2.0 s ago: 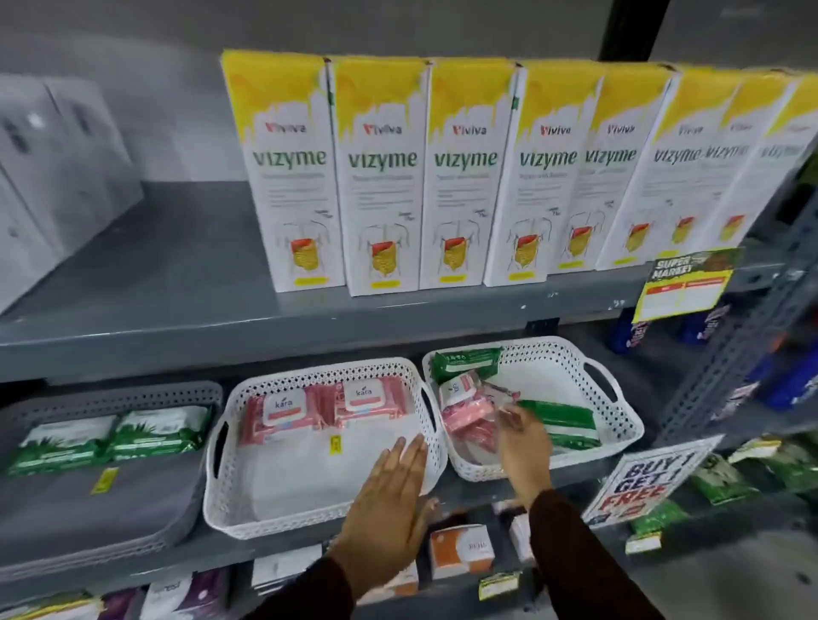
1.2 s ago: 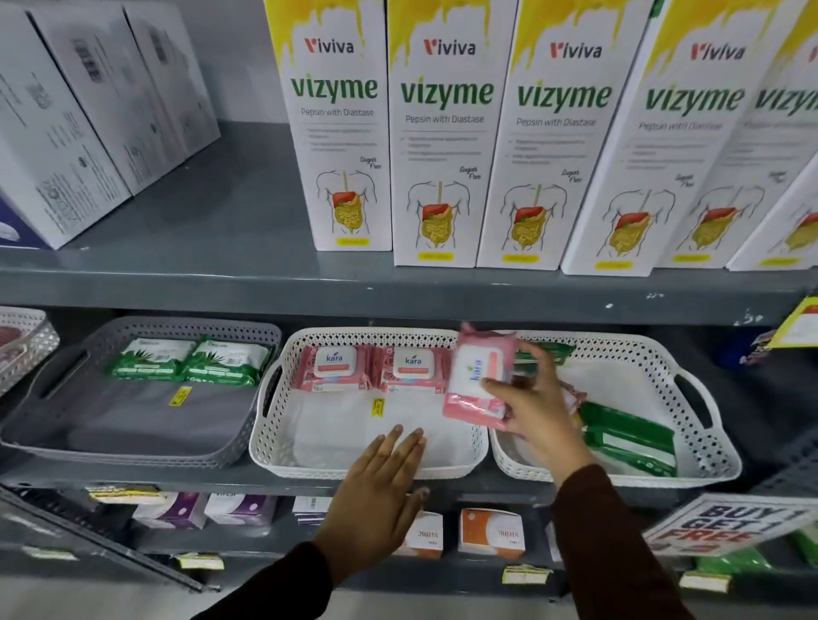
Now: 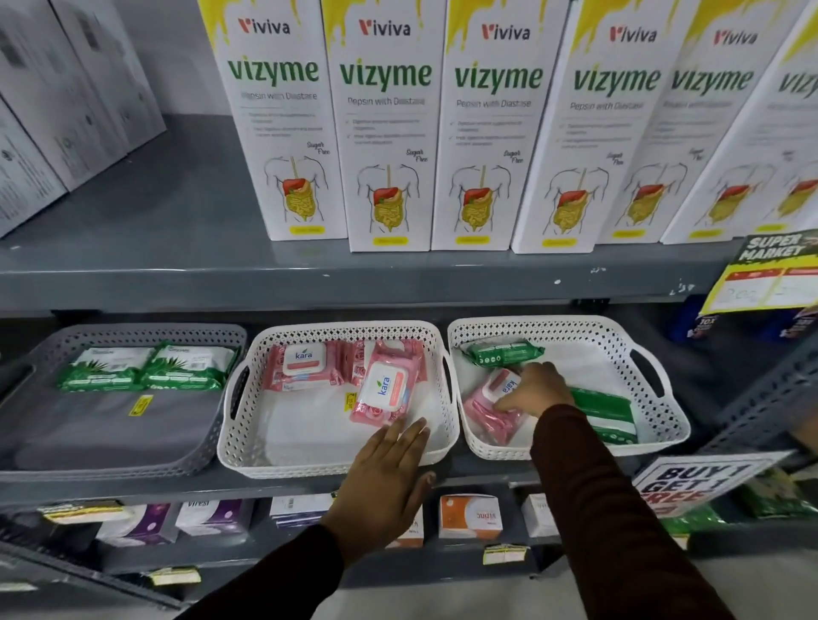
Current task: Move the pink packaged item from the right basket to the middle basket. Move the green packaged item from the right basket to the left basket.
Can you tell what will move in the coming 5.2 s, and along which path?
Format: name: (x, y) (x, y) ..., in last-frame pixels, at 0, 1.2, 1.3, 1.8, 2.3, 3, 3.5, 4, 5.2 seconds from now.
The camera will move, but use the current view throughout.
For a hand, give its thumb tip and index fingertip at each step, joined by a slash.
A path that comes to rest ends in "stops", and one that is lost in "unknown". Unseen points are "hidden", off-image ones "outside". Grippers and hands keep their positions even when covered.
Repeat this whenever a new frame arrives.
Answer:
pink Kara wipes pack: (495, 405) (300, 403) stops
green and white wipes pack: (502, 352) (502, 352) (502, 352) (486, 368) (465, 335) (147, 388) (171, 395) stops
green and white wipes pack: (602, 415) (602, 415) (602, 415) (602, 415) (602, 415) (602, 415) (602, 415) (573, 405) (157, 357)
left hand: (432, 471)/(425, 430) (314, 477)/(306, 434) (346, 476)/(337, 432) (449, 472)/(440, 424) (349, 482)/(350, 438) (98, 495)/(116, 453) (209, 482)/(221, 451) (390, 489)/(386, 451) (90, 482)/(102, 467)
right hand: (494, 412)/(515, 393) (344, 382)/(342, 358) (415, 363)/(411, 348) (497, 401)/(493, 359) (455, 359)/(496, 338) (161, 414)/(169, 389) (356, 376)/(352, 358) (559, 423)/(568, 387) (128, 389)/(175, 349)

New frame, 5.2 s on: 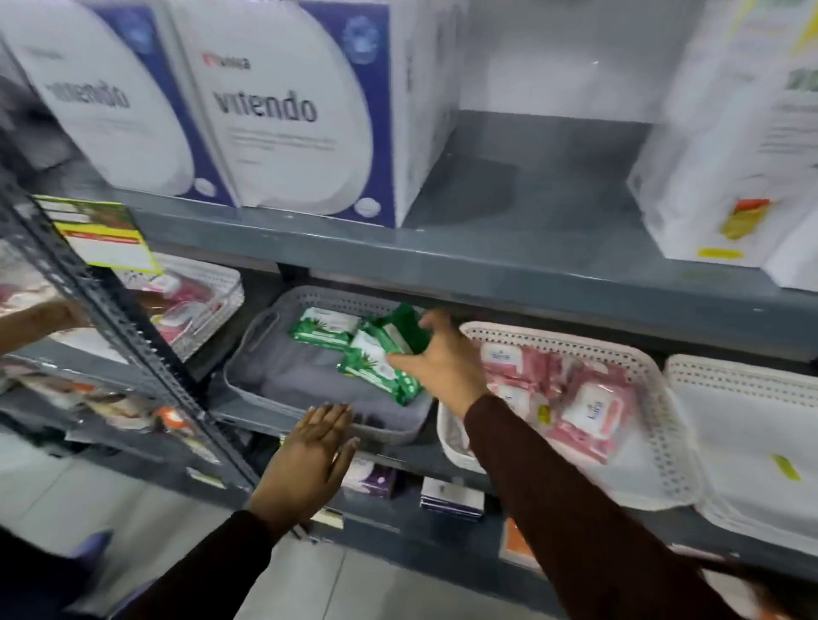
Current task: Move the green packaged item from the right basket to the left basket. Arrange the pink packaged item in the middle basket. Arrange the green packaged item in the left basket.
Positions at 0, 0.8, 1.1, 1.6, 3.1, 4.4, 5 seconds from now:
pink Kara wipes pack: (593, 414) (593, 414) (589, 416) (586, 425) (592, 421) (559, 414) (559, 414)
pink Kara wipes pack: (509, 403) (509, 403) (508, 419) (502, 419) (499, 407) stops
green and white wipes pack: (401, 332) (322, 354) (322, 354) (322, 354) (322, 354) (305, 365) (307, 359)
left hand: (360, 435)/(347, 419) (424, 429)/(417, 428) (489, 407)/(495, 386) (528, 430)/(480, 371) (436, 384)/(437, 367) (265, 371)/(288, 338) (294, 369)/(323, 341)
right hand: (386, 358)/(419, 329) (499, 379)/(484, 363) (612, 395)/(608, 371) (592, 443)/(575, 391) (549, 410)/(544, 380) (396, 401)/(375, 359) (404, 397)/(367, 352)

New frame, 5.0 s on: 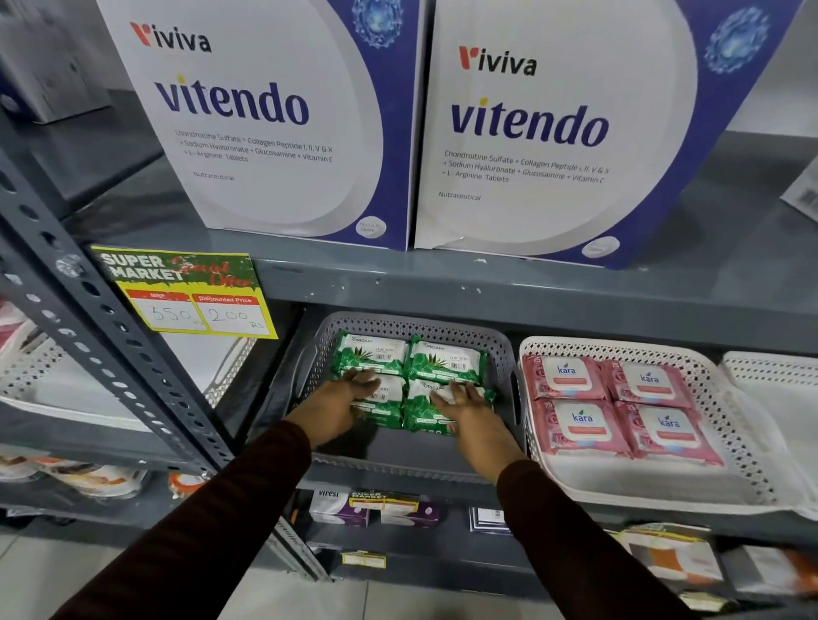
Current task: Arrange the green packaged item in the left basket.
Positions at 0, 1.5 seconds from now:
green and white wipes pack: (441, 407) (460, 409)
green and white wipes pack: (371, 399) (391, 401)
left hand: (352, 411)/(379, 375) (609, 405)/(589, 368)
right hand: (483, 428)/(432, 383) (645, 398)/(646, 367)

